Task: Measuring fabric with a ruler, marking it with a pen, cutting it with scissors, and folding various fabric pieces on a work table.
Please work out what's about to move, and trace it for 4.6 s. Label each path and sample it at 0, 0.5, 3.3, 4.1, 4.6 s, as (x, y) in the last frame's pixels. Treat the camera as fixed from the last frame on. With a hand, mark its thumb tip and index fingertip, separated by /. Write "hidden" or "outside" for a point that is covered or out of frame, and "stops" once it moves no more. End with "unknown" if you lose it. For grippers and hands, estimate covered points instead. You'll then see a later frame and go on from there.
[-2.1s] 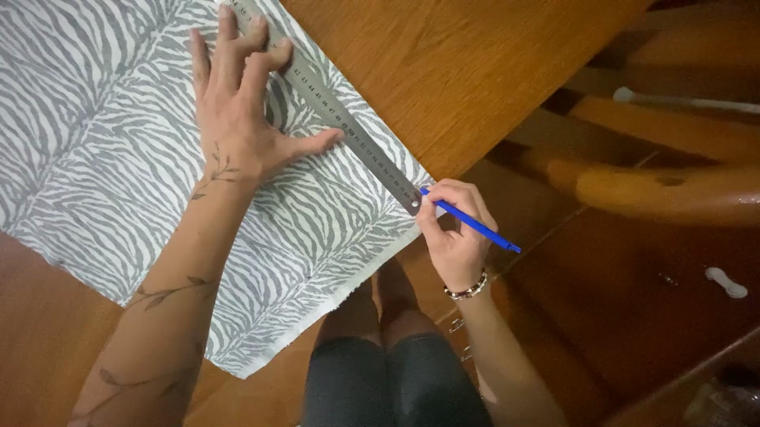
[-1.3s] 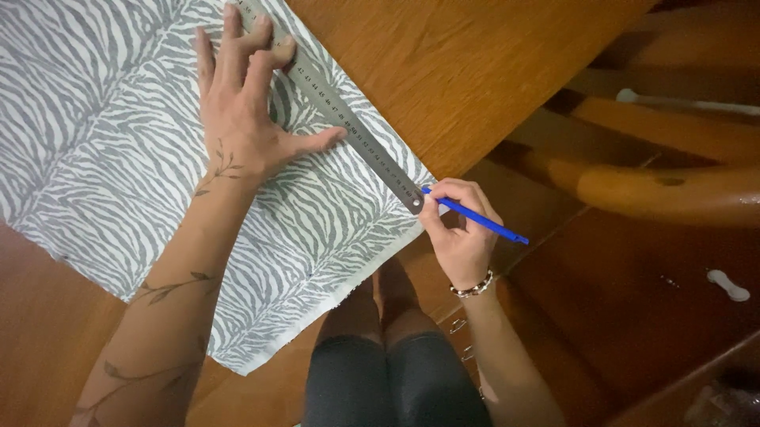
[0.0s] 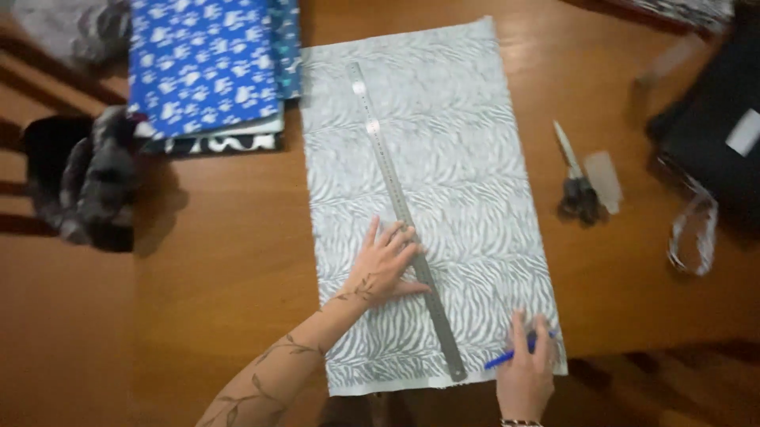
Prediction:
long metal ruler: (401, 213) (383, 191) (341, 169) (338, 166) (352, 204)
blue pen: (518, 351) (521, 348) hidden hidden (393, 344)
left hand: (428, 293)/(418, 249) (408, 250)/(411, 208) (350, 199)/(328, 126) (344, 190)/(329, 125) (352, 214)/(334, 127)
right hand: (513, 355)/(517, 312) (519, 335)/(522, 311) unknown

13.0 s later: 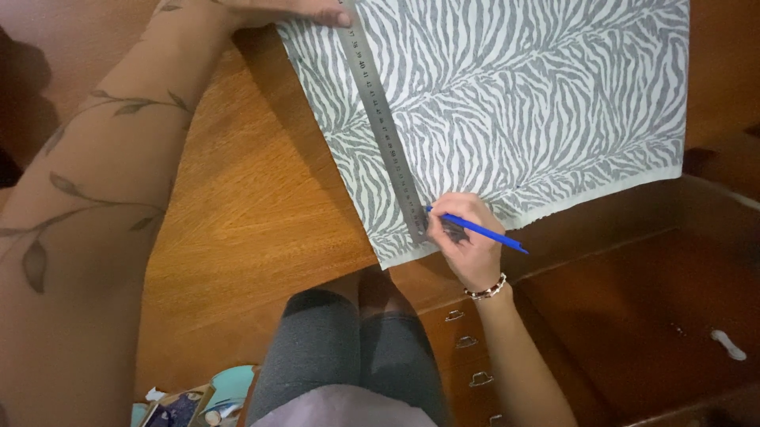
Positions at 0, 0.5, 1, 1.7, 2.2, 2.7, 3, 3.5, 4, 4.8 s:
long metal ruler: (363, 71) (363, 71) (363, 71) (363, 71) (363, 71) (371, 59) (375, 51) (468, 61) (473, 166) (498, 217)
blue pen: (477, 229) (478, 231) (481, 252) (477, 255) (473, 252) (467, 305) (464, 296) (685, 301) outside (747, 152)
right hand: (429, 210)/(433, 212) (429, 211)/(432, 213) (429, 227)/(434, 231) (430, 223)/(432, 231) (429, 221)/(430, 229) (466, 256)/(453, 256) (443, 258)/(441, 253) (681, 238)/(663, 235) outside (715, 113)/(707, 124)

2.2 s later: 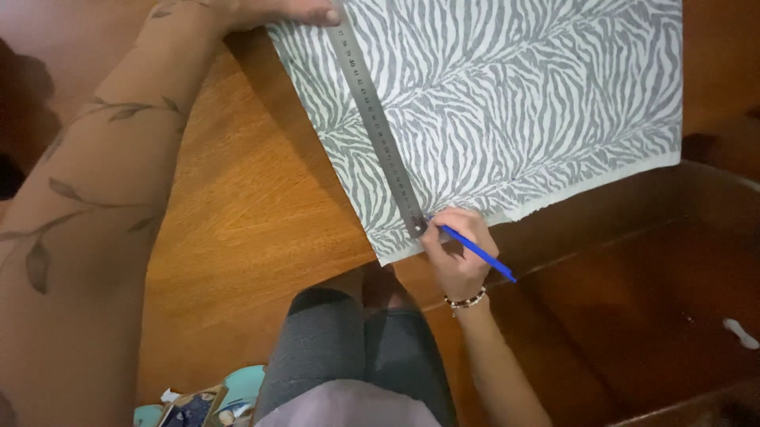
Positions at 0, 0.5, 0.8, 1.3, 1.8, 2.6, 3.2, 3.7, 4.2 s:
long metal ruler: (355, 69) (365, 58) (371, 52) (466, 58) (473, 163) (500, 214) (519, 211) (510, 206) (510, 204)
blue pen: (475, 249) (470, 302) (467, 293) (692, 293) outside (753, 141) (722, 176) (714, 172) (713, 173)
right hand: (430, 219)/(431, 227) (467, 253)/(455, 254) (445, 256)/(443, 250) (686, 229)/(667, 227) outside (719, 101)/(711, 113) (688, 139)/(697, 115) stops

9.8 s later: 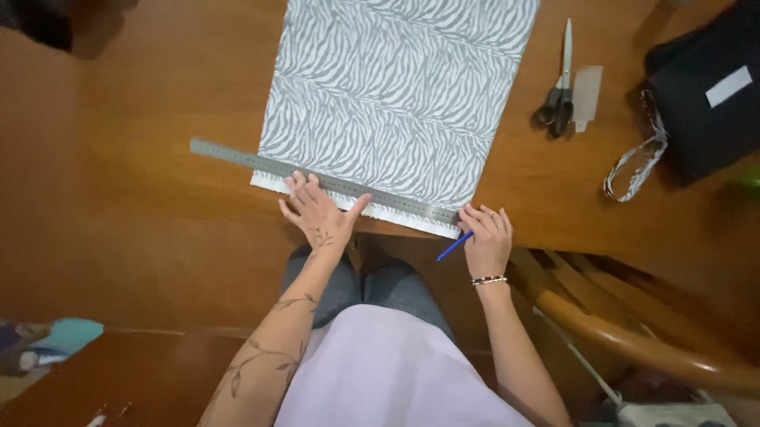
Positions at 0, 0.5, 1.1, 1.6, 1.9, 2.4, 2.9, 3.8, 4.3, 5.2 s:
blue pen: (457, 244) (344, 162) (313, 154) (279, 145) (279, 149) (300, 151) (277, 143) (405, 180) (324, 158) (483, 207)
left hand: (371, 199)/(314, 181) (364, 207)/(313, 178) (354, 209)/(314, 176) (357, 208)/(313, 175) (365, 209)/(315, 177) (371, 207)/(315, 180) (368, 209)/(319, 186) (366, 198)/(311, 176) (366, 205)/(314, 177) (373, 197)/(314, 177)
right hand: (457, 222)/(460, 213) (316, 154)/(319, 154) (299, 168)/(301, 162) (263, 155)/(269, 150) (266, 157)/(267, 153) (290, 166)/(289, 161) (264, 154)/(261, 149) (393, 192)/(389, 187) (317, 171)/(314, 168) (470, 214)/(469, 211)

